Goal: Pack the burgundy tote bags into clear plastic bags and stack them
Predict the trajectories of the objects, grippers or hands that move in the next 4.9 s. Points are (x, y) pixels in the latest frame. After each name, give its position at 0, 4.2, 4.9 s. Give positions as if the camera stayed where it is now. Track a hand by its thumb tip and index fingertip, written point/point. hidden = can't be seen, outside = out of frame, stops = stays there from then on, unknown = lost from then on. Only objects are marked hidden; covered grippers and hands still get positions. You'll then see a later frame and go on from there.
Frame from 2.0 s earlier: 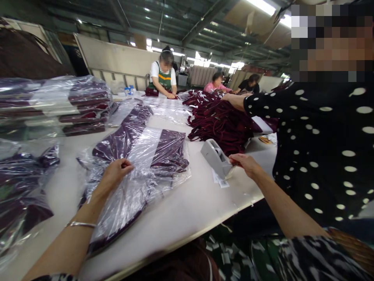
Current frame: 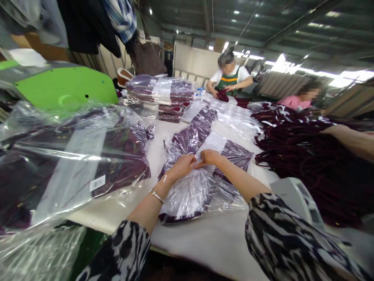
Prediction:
burgundy tote in clear plastic bag: (205, 168) (72, 150) (72, 150)
burgundy tote in clear plastic bag: hidden (180, 180) (213, 174)
left hand: (194, 165)/(197, 165) outside/(192, 250) (170, 245)/(162, 255)
right hand: (196, 168)/(202, 160) (206, 122)/(204, 121) (241, 202)/(244, 190)

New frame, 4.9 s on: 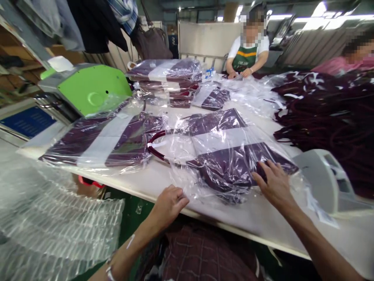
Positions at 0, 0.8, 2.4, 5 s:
burgundy tote in clear plastic bag: (225, 148) (220, 156) (218, 150) (232, 140)
left hand: (188, 202)/(183, 209) (170, 173)/(170, 160) (165, 214)/(162, 215) (218, 155)/(226, 158)
right hand: (254, 173)/(258, 164) (205, 226)/(200, 210) (206, 163)/(206, 155) unknown

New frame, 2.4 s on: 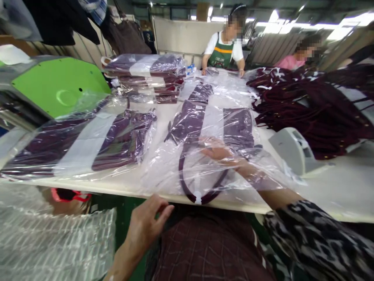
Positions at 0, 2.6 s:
burgundy tote in clear plastic bag: (210, 137) (223, 124)
left hand: (169, 203)/(166, 206) (213, 139)/(220, 141)

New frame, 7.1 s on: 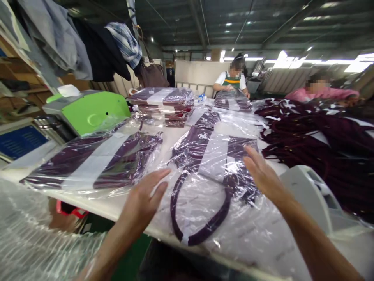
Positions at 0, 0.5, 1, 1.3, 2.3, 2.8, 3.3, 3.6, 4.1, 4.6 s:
burgundy tote in clear plastic bag: (213, 162) (212, 168) (212, 168) (211, 162) (211, 163) (214, 163) (217, 164) (214, 164) (213, 161) (226, 164)
left hand: (166, 185)/(170, 174) (202, 135)/(197, 130) (199, 135)/(193, 129) (186, 145)/(179, 139) (193, 144)/(191, 147) unknown
right hand: (247, 159)/(246, 149) (237, 145)/(244, 140) (239, 145)/(247, 143) (230, 153)/(234, 147) (221, 166)/(225, 159) unknown

